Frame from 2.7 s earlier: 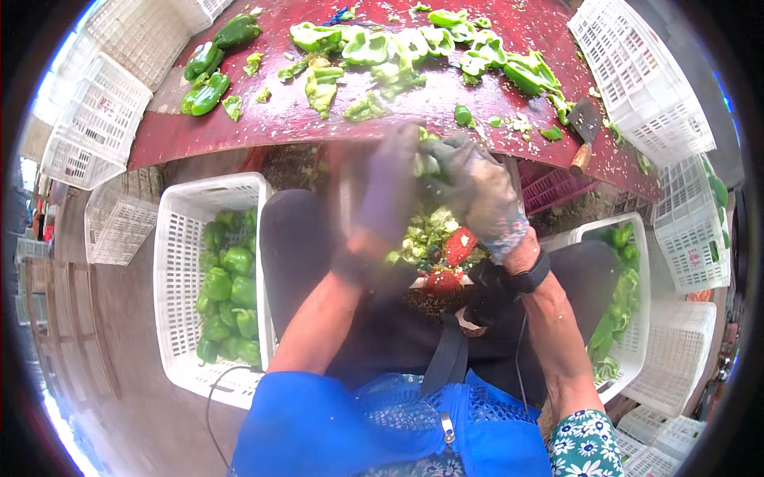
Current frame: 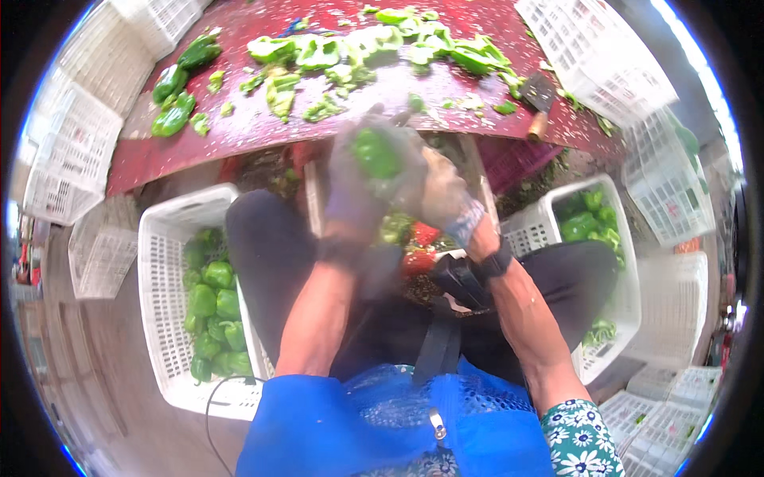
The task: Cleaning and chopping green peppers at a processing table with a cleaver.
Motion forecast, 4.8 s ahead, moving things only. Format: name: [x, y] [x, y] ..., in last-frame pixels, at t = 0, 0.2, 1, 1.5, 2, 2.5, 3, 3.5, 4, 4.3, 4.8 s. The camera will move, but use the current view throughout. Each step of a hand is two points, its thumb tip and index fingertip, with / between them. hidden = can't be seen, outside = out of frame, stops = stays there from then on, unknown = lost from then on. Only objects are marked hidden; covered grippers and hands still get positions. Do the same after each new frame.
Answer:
green pepper half: [375, 153] [409, 106] [625, 236] [625, 236] hidden hidden hidden hidden hidden hidden hidden
hollow green pepper half: [472, 58] [472, 58] [472, 58] [472, 58] [472, 58] [454, 62] [409, 123] [382, 160] [382, 162] [368, 153] [375, 178]
left hand: [348, 122]/[386, 111] [341, 163]/[332, 130] [346, 154]/[365, 151] [352, 162]/[376, 159] [387, 148]/[400, 156] [418, 127]/[427, 127] [409, 112]/[409, 99] [368, 127]/[393, 137] [364, 132]/[389, 129] [349, 129]/[371, 117] [388, 153]/[402, 144]
right hand: [384, 168]/[375, 113] [387, 150]/[414, 114] [598, 192]/[605, 192] [569, 274]/[592, 256] [603, 216]/[606, 204] [457, 74]/[465, 69] [433, 157]/[425, 112] [394, 172]/[380, 150] [436, 144]/[409, 138] [419, 155]/[415, 132] [392, 200]/[392, 192]

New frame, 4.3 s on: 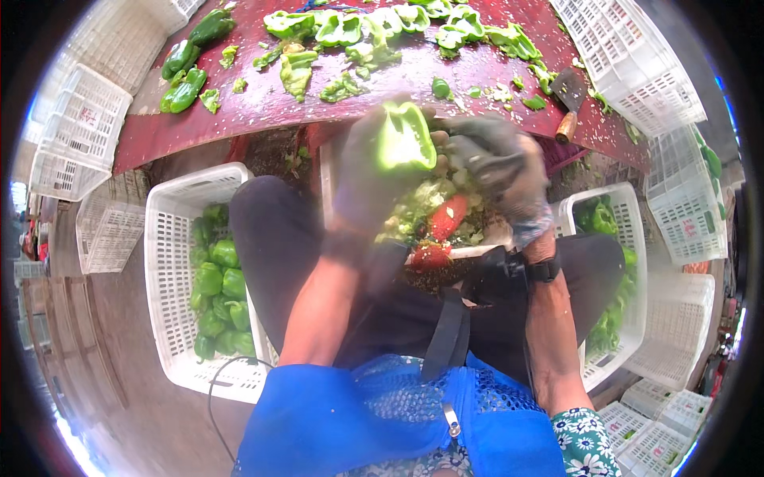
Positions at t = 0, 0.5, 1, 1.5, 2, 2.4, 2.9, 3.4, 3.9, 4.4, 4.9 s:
hollow green pepper half: [405, 140] [409, 167] [402, 156] [412, 161] [418, 164] [463, 154] [622, 186] hidden hidden hidden hidden
long green pepper half: [513, 41] [513, 41] [513, 41] [513, 41] [513, 41] [513, 41] [513, 41] [507, 48] [469, 110] [440, 156] [409, 176]
left hand: [386, 112]/[410, 100] [426, 142]/[440, 133] [385, 125]/[414, 114] [401, 127]/[417, 114] [415, 144]/[417, 122] [424, 124]/[425, 92] [437, 114]/[454, 123] [421, 130]/[428, 133] [433, 79]/[456, 88] [429, 140]/[452, 129] [410, 152]/[431, 149]
right hand: [459, 148]/[457, 122] [424, 190]/[424, 182] [475, 140]/[477, 117] [458, 138]/[453, 136] [497, 137]/[486, 126] [457, 180]/[447, 148] [614, 190]/[621, 173] [530, 45]/[530, 47] [485, 91]/[476, 70] [429, 184]/[435, 168] [418, 209]/[420, 194]

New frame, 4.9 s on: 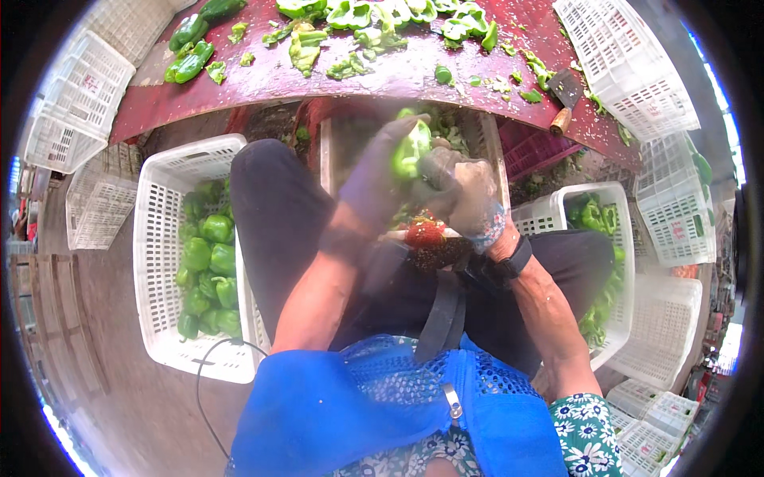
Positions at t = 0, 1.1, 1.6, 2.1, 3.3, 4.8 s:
long green pepper half: [411, 149] [423, 122] hidden hidden hidden hidden
narrow green pepper slice: [489, 36] [489, 36] [489, 36] [489, 36] [489, 36] [492, 83]
left hand: [414, 124]/[434, 126] [418, 125]/[416, 100] [445, 65]/[437, 57] [453, 53]/[444, 44] [436, 37]/[440, 44] [488, 74]/[506, 92]
right hand: [417, 181]/[420, 167] [440, 133]/[431, 126] [633, 224]/[634, 211] [478, 26]/[480, 24] [462, 44]/[451, 46] [524, 94]/[519, 60]

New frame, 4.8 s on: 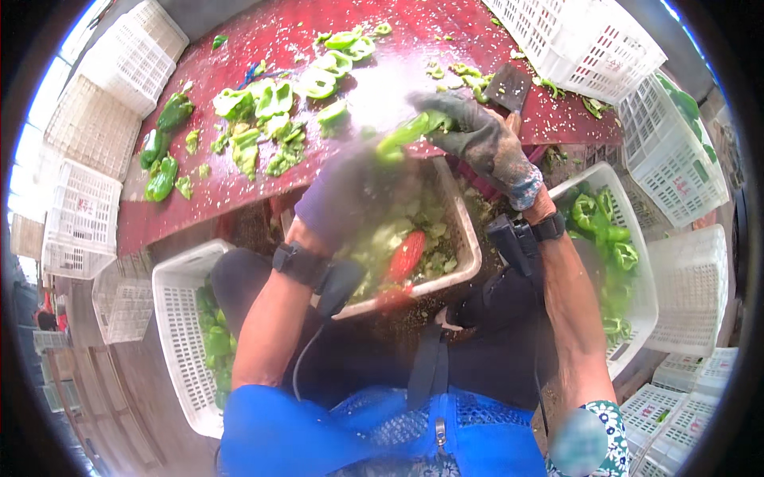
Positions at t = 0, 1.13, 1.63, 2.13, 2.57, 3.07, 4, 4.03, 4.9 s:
cleaver with wooden handle: [510, 95] [510, 95] [518, 92] [355, 127] [330, 152] [407, 84] [375, 97] stops
narrow green pepper slice: [409, 134] [388, 199] [354, 172] [335, 163] [345, 162] [322, 157] [347, 183] [345, 182] hidden
left hand: [383, 141]/[407, 152] [358, 194]/[375, 192] [343, 161]/[344, 155] [316, 154]/[317, 154] [320, 146]/[314, 153] [311, 162]/[310, 155] [314, 192]/[321, 189] [312, 190]/[319, 188] [311, 105]/[307, 99]
right hand: [435, 139]/[419, 103] [391, 173]/[385, 166] [520, 120]/[520, 126] [388, 184]/[398, 164] [367, 182]/[376, 178] [423, 127]/[435, 119] [384, 173]/[376, 159] [379, 180]/[373, 169] [634, 199]/[611, 188]

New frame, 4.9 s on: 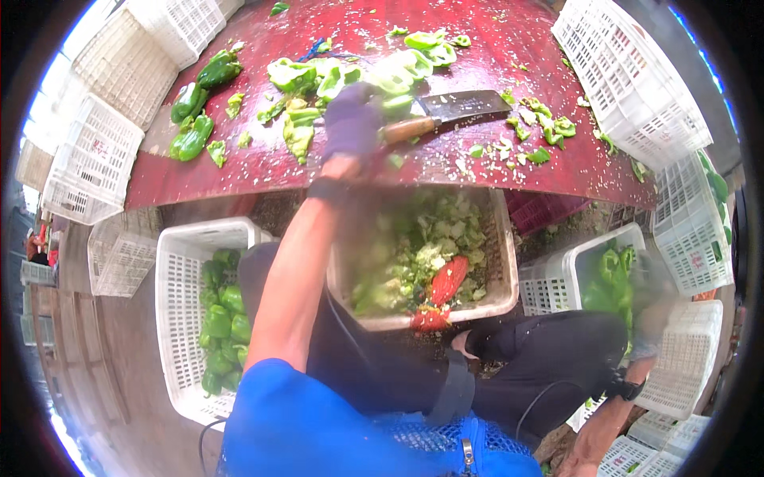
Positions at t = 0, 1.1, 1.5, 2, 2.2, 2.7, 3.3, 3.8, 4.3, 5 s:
small green pepper half: [390, 79] [390, 79] [390, 79] [390, 79] [390, 79] [390, 79] [390, 79] [390, 79] [390, 79] [364, 119]
short green pepper piece: [395, 105] [398, 152] [401, 155] [400, 159] [407, 155] [392, 138] [421, 124] hidden hidden hidden
bunch of green pepper scraps: [547, 123] [547, 123] [547, 123] [547, 123] [547, 123] [547, 123] [547, 123] [547, 123] [488, 160] hidden
left hand: [381, 99]/[375, 92] [384, 120]/[404, 110] [391, 117]/[414, 116] [398, 119]/[423, 128] [410, 137]/[423, 127] [403, 134]/[401, 99] [360, 112]/[394, 110] [377, 118]/[382, 116] [411, 147]/[406, 132] [420, 170]/[418, 159]
right hand: [658, 267]/[641, 253] [412, 169]/[402, 135] [404, 153]/[405, 129] [406, 165]/[402, 149] [408, 162]/[404, 150] [431, 162]/[436, 163] [447, 139]/[447, 126] [598, 208]/[606, 199] [488, 155]/[484, 138] [366, 97]/[375, 77]

